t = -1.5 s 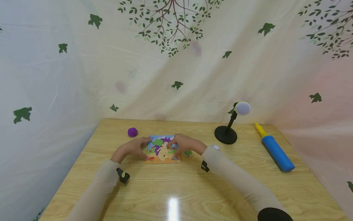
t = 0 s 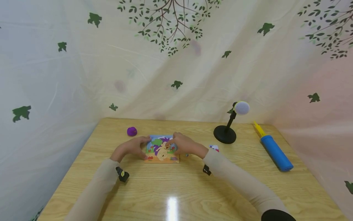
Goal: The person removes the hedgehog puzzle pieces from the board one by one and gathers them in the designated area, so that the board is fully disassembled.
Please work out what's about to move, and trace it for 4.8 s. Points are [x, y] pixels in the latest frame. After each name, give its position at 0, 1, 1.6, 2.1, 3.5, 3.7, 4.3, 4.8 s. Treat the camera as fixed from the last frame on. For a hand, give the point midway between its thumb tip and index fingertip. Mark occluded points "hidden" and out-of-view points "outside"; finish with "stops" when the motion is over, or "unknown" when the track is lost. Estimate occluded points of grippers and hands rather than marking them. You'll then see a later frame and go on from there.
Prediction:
puzzle piece with hedgehog snout and blue edge: [173, 148] [173, 148] [177, 147] [196, 149] [217, 160] stops
right hand: [170, 151] [171, 151] [177, 147] [195, 151] [218, 163] [218, 162] [196, 149] [168, 146]

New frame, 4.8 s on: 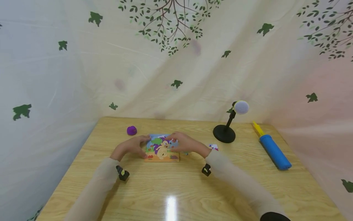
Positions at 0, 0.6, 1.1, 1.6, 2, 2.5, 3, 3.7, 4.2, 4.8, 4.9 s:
right hand: [168, 145] [163, 147] [162, 147] [161, 149] [161, 150] [161, 150] [160, 150] [160, 150] [161, 149] [163, 145] [164, 144]

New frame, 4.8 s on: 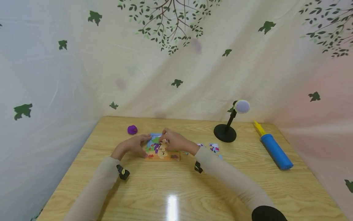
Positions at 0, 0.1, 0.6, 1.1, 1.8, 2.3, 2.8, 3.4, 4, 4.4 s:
beige hedgehog body puzzle piece: [163, 146] [165, 145] [177, 147] [180, 148] [177, 149] [178, 150] [181, 150] [200, 157] [204, 160] [203, 159]
right hand: [163, 145] [164, 144] [180, 144] [182, 147] [177, 147] [176, 148] [182, 148] [200, 155] [205, 160] [205, 159]

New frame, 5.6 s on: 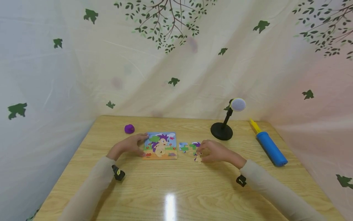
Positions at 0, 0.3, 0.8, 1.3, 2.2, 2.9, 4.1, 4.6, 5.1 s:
puzzle piece with purple spines and greenery: [151, 146] [151, 146] [151, 146] [151, 146] [152, 147] [151, 147] [152, 147] [157, 146] [175, 147]
right hand: [199, 156] [194, 153] [171, 147] [157, 147] [153, 148] [153, 148] [155, 145] [161, 144] [177, 146]

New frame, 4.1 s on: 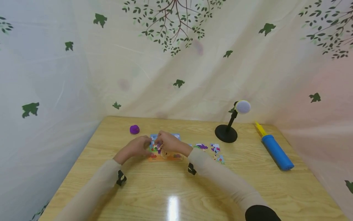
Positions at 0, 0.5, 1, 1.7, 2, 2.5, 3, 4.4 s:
puzzle piece with purple spines and greenery: [157, 147] [162, 146] [179, 148] [191, 157] [191, 159] stops
left hand: [154, 148] [154, 148] [154, 148] [153, 147] [154, 147] [153, 147] [155, 147] [164, 155]
right hand: [160, 145] [166, 144] [181, 147] [193, 158] [193, 159] [193, 159] [193, 159] [173, 153]

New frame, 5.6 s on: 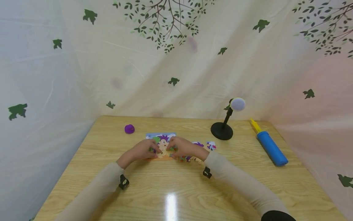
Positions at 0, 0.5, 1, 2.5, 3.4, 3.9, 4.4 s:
orange and green corner puzzle piece: [172, 154] [172, 154] [171, 154] [188, 154] [214, 170] [218, 171] [218, 170]
right hand: [169, 154] [169, 153] [170, 153] [186, 154] [213, 170] [216, 173] [212, 167]

